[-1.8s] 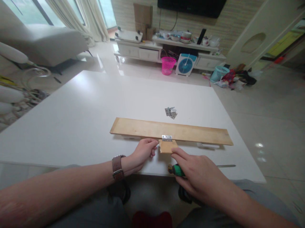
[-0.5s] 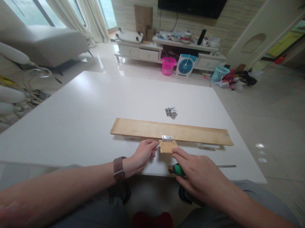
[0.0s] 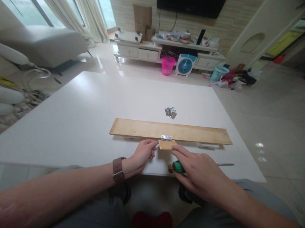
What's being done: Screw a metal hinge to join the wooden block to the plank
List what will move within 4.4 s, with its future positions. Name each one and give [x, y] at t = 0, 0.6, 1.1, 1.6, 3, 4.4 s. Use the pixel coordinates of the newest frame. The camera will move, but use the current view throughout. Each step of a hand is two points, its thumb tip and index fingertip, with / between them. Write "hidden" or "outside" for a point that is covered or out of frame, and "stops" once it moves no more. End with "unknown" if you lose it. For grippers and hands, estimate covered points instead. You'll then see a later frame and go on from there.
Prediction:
green-handled screwdriver: [180, 167] [182, 157] [181, 151] [180, 148] [182, 147] [183, 149]
small hinged wooden block: [167, 145] [167, 137] [167, 134] [167, 133] [167, 131] [168, 144]
right hand: [177, 169]/[171, 159] [180, 159]/[172, 137] [178, 153]/[172, 133] [178, 151]/[173, 131] [179, 148]/[173, 131] [179, 150]/[180, 150]

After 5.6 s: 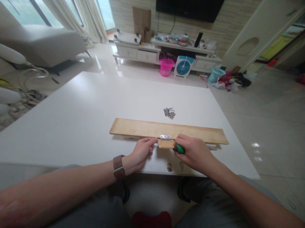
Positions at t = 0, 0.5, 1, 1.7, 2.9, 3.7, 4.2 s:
small hinged wooden block: [166, 144] [166, 144] [166, 144] [166, 144] [166, 145] [166, 132] [166, 131]
right hand: [176, 150]/[178, 150] [176, 151]/[178, 150] [176, 151]/[178, 151] [176, 151]/[178, 150] [176, 150]/[177, 150] [180, 142]/[172, 132] [180, 144]/[172, 135]

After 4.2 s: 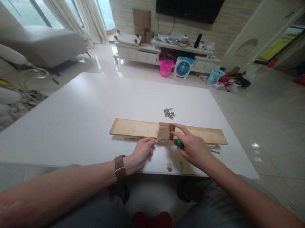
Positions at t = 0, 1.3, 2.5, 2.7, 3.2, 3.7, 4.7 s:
green-handled screwdriver: [180, 144] [177, 153] [175, 156] [175, 156] [175, 156] [175, 156] [176, 154]
small hinged wooden block: [166, 131] [164, 145] stops
right hand: [180, 144]/[172, 135] [177, 152]/[175, 153] [177, 154]/[171, 156] [177, 155]/[171, 156] [177, 155]/[171, 155] [178, 155]/[172, 155] [177, 153]/[174, 153]

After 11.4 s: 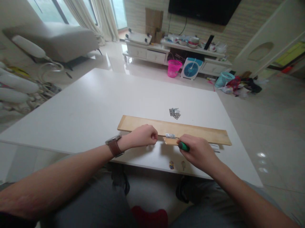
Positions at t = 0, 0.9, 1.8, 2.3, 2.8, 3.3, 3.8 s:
green-handled screwdriver: [184, 146] [186, 143] [190, 136] [190, 134] [191, 136] [187, 146] [185, 150]
small hinged wooden block: [171, 141] [173, 138] [175, 134] [174, 132] [175, 134] [173, 142] [172, 144]
left hand: [152, 141]/[155, 143] [163, 149]/[165, 151] [165, 150]/[165, 150] [160, 158]/[165, 158] [159, 157]/[163, 157] [150, 150]/[150, 154] [153, 145]/[153, 149]
right hand: [182, 147]/[179, 148] [182, 143]/[181, 144] [185, 136]/[183, 133] [185, 133]/[181, 128] [185, 136]/[183, 134] [185, 149]/[184, 150] [185, 153]/[184, 155]

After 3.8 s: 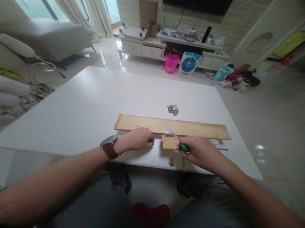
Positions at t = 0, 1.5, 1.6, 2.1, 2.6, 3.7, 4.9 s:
green-handled screwdriver: [184, 148] [209, 126] [210, 127] [209, 129] [210, 130] [216, 140] [189, 156]
small hinged wooden block: [171, 142] [178, 143] [178, 136] [179, 126] [178, 127] [181, 127] [184, 128]
left hand: [152, 144]/[152, 147] [166, 140]/[164, 147] [165, 135]/[165, 143] [162, 133]/[163, 132] [144, 133]/[149, 119] [145, 132]/[151, 120] [143, 133]/[150, 118]
right hand: [185, 151]/[184, 153] [200, 131]/[206, 118] [200, 132]/[207, 118] [199, 133]/[205, 120] [200, 134]/[206, 122] [208, 142]/[209, 132] [191, 161]/[182, 153]

